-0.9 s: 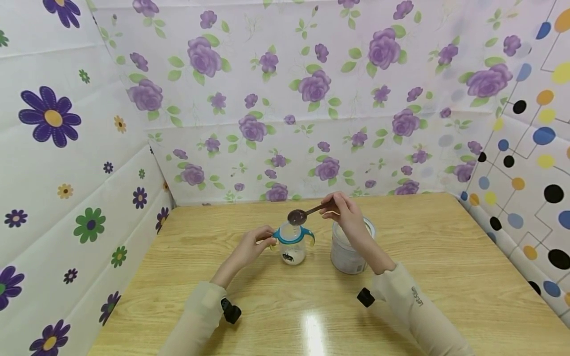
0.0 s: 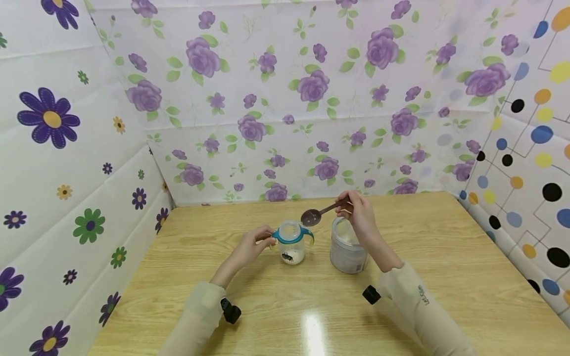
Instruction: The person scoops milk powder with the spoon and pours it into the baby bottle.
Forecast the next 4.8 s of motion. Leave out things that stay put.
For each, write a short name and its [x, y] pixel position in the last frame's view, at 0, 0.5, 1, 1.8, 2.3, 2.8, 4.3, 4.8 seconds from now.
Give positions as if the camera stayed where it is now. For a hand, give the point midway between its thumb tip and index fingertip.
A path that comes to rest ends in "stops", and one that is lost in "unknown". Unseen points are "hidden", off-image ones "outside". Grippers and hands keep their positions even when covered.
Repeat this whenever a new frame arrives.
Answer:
brown long-handled spoon: [323, 212] [328, 215] [333, 214] [342, 218] [350, 215] [351, 214] [353, 224] [349, 226]
right hand: [340, 193] [342, 194] [347, 194] [354, 195] [362, 192] [363, 191] [352, 202] [346, 204]

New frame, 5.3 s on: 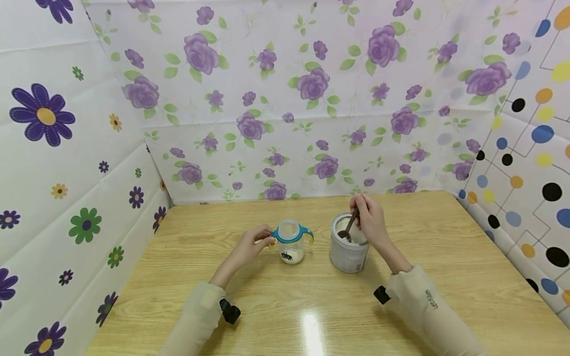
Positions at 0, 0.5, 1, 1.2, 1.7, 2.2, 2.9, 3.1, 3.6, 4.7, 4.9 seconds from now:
brown long-handled spoon: [350, 224] [355, 221] [361, 216] [360, 216] [358, 213] [355, 210] [354, 209] [352, 209] [347, 209] [337, 210] [336, 211]
right hand: [349, 200] [359, 196] [371, 194] [371, 194] [372, 194] [370, 193] [369, 193] [368, 193] [363, 194] [352, 196] [351, 196]

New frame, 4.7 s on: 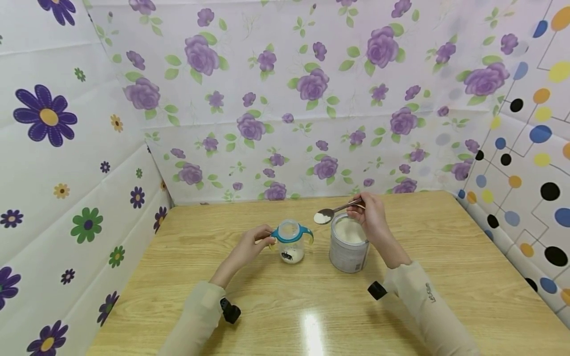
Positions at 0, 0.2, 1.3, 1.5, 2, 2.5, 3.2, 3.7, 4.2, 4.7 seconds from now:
brown long-handled spoon: [337, 210] [335, 211] [324, 213] [321, 214] [316, 213] [312, 214] [304, 216] [302, 218] [300, 221] [299, 222]
right hand: [352, 196] [350, 196] [340, 198] [337, 199] [333, 198] [329, 199] [317, 202] [310, 209] [308, 213] [308, 214]

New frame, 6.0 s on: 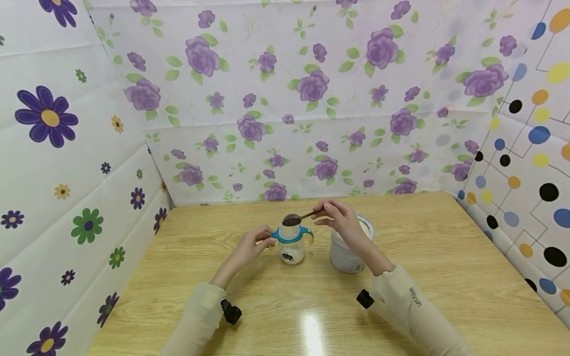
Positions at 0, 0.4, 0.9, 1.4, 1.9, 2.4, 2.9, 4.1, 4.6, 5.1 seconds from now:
brown long-handled spoon: [304, 217] [304, 216] [305, 217] [313, 215] [318, 215] [322, 214] [327, 214] [337, 213] [340, 213] [343, 213]
right hand: [315, 205] [317, 204] [321, 203] [330, 199] [336, 197] [339, 196] [343, 195] [352, 195] [356, 194] [358, 195]

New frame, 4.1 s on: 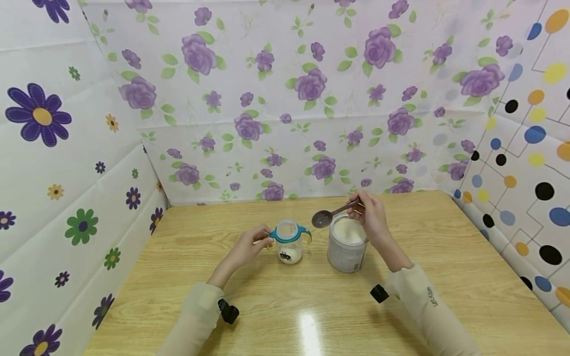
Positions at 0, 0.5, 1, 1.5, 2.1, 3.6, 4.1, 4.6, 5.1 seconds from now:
brown long-handled spoon: [335, 213] [338, 212] [341, 213] [343, 213] [347, 212] [356, 212] [357, 212] [357, 216] [351, 221]
right hand: [350, 194] [354, 194] [356, 194] [360, 195] [363, 194] [370, 193] [370, 192] [361, 199] [350, 206]

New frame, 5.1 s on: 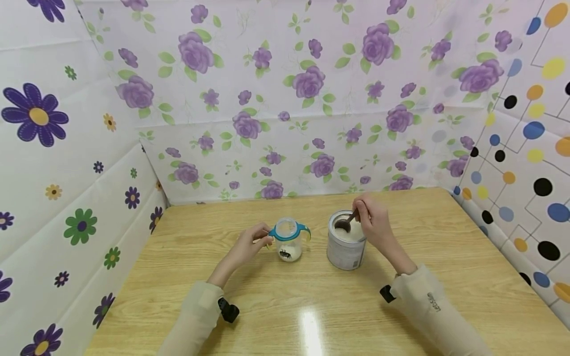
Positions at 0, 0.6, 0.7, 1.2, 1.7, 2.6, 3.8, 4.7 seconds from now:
brown long-handled spoon: [350, 219] [347, 224] [346, 224] [352, 219] [358, 214] [354, 209] [343, 205] [331, 203]
right hand: [349, 204] [349, 205] [349, 205] [363, 200] [371, 198] [370, 195] [359, 192] [347, 191]

